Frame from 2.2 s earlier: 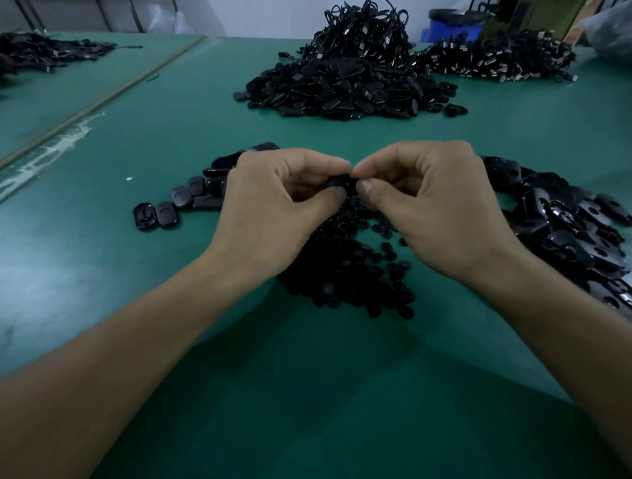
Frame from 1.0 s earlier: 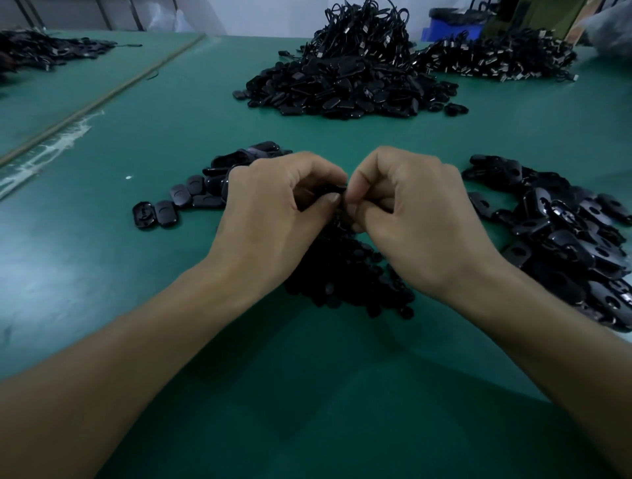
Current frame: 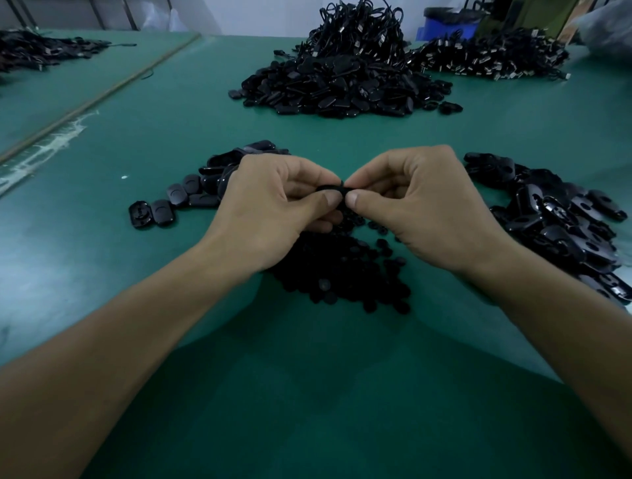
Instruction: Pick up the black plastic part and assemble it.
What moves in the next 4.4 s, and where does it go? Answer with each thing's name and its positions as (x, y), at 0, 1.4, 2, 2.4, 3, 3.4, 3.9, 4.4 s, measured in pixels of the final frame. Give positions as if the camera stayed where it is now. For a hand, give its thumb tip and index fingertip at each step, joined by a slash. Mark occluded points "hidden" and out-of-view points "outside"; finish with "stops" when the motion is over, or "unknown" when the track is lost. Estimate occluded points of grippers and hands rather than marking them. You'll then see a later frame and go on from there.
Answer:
black oval plastic shell: (334, 192) (233, 172) hidden hidden hidden hidden hidden hidden
black oval plastic shell: hidden (423, 204) (355, 194) (350, 185) (330, 169) (330, 168) (316, 164) (326, 175)
left hand: (337, 198)/(342, 189) (262, 158)/(253, 160) (345, 189)/(344, 174) (337, 185)/(337, 177) (339, 175)/(328, 158) (335, 183)/(330, 127) (316, 177)/(320, 153) (320, 183)/(329, 163)
right hand: (346, 196)/(346, 192) (432, 202)/(420, 200) (359, 202)/(346, 191) (362, 184)/(365, 186) (351, 182)/(349, 184) (359, 197)/(354, 195) (338, 224)/(338, 224) (358, 189)/(348, 182)

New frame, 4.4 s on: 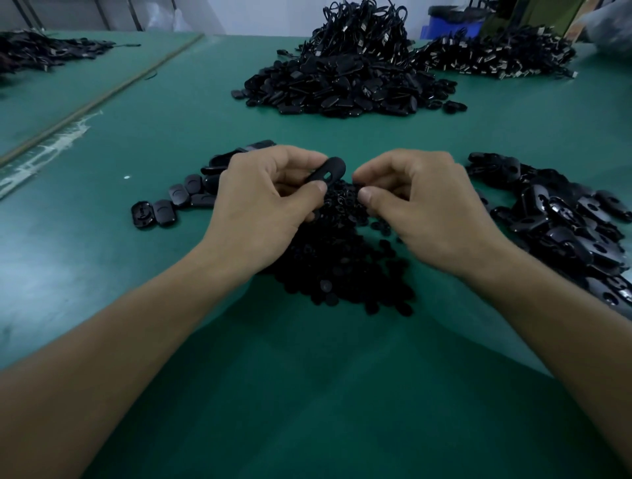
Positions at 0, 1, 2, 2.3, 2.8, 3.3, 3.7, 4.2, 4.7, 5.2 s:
black oval plastic shell: (327, 175) (339, 176) (339, 187) (328, 191) (338, 191) (341, 198) (342, 199) (323, 179) (249, 171) hidden
black oval plastic shell: (398, 196) (398, 196) (398, 196) (398, 196) (398, 196) (398, 196) (398, 196) (398, 196) (398, 196) (407, 181)
left hand: (321, 183)/(330, 162) (334, 185)/(343, 159) (339, 199)/(356, 172) (337, 194)/(350, 178) (342, 197)/(354, 186) (344, 208)/(344, 193) (346, 207)/(345, 197) (314, 180)/(317, 168) (269, 161)/(265, 158) (290, 160)/(293, 167)
right hand: (359, 189)/(349, 181) (366, 180)/(365, 172) (351, 188)/(354, 184) (355, 191)/(340, 189) (352, 194)/(346, 181) (352, 203)/(359, 199) (355, 201)/(361, 200) (389, 182)/(366, 173) (409, 205)/(395, 173) (415, 166)/(419, 185)

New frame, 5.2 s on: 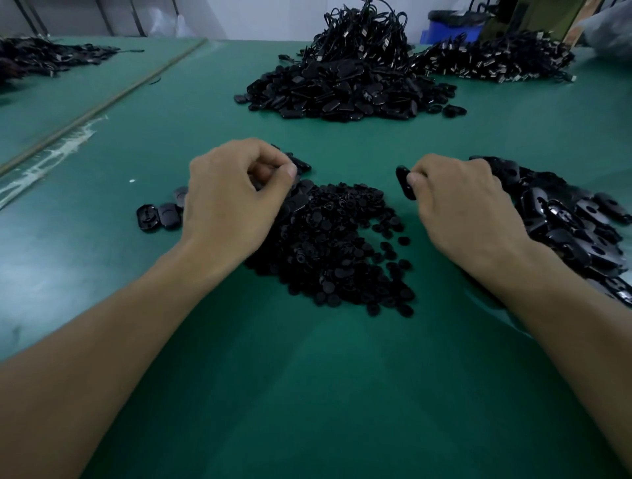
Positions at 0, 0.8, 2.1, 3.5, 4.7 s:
black oval plastic shell: (406, 183) (352, 181) (332, 177) (329, 192) (338, 191)
left hand: (290, 163)/(293, 169) (342, 191)/(358, 179) (322, 184)/(328, 176) (330, 199)/(349, 179) (336, 200)/(342, 184)
right hand: (413, 169)/(418, 187) (362, 172)/(359, 167) (361, 182)/(341, 172) (364, 197)/(349, 194) (349, 197)/(357, 191)

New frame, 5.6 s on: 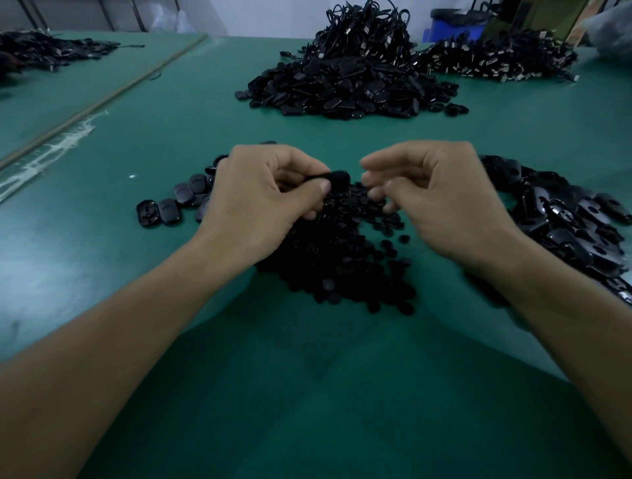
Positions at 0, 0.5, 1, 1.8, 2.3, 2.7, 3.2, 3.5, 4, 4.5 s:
black oval plastic shell: (331, 181) (256, 170) hidden hidden hidden hidden hidden hidden hidden hidden
black oval plastic shell: hidden hidden hidden (370, 188) (354, 180) (336, 170) (331, 174) (334, 178) stops
left hand: (323, 184)/(328, 179) (277, 160)/(273, 157) (260, 157)/(261, 164) (352, 192)/(350, 174) (345, 197)/(351, 181) (325, 178)/(332, 160) (322, 181)/(327, 168) stops
right hand: (392, 182)/(363, 166) (436, 207)/(431, 189) (432, 203)/(431, 200) (374, 171)/(373, 167) (378, 172)/(372, 169) (351, 217)/(348, 210) (345, 214)/(343, 216) (344, 211)/(346, 215) (342, 215)/(344, 220) (349, 210)/(340, 205)

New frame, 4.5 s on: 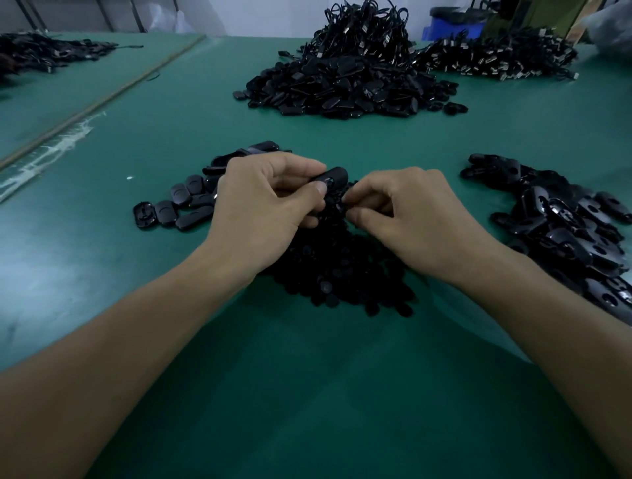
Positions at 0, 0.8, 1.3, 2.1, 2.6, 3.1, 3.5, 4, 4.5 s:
black oval plastic shell: (329, 182) (330, 184) (335, 179) (343, 179) (332, 185) (320, 181) (335, 186) (335, 193) (333, 195)
left hand: (321, 187)/(325, 172) (320, 188)/(327, 173) (328, 186)/(336, 172) (340, 191)/(347, 169) (333, 191)/(337, 177) (322, 184)/(328, 175) (338, 197)/(343, 185) (339, 201)/(340, 188) (337, 200)/(341, 192)
right hand: (348, 212)/(339, 207) (355, 201)/(353, 193) (356, 183)/(352, 172) (351, 178)/(368, 176) (347, 185)/(357, 192) (339, 188)/(332, 177) (348, 193)/(347, 178) (348, 198)/(348, 193) (350, 202)/(347, 192)

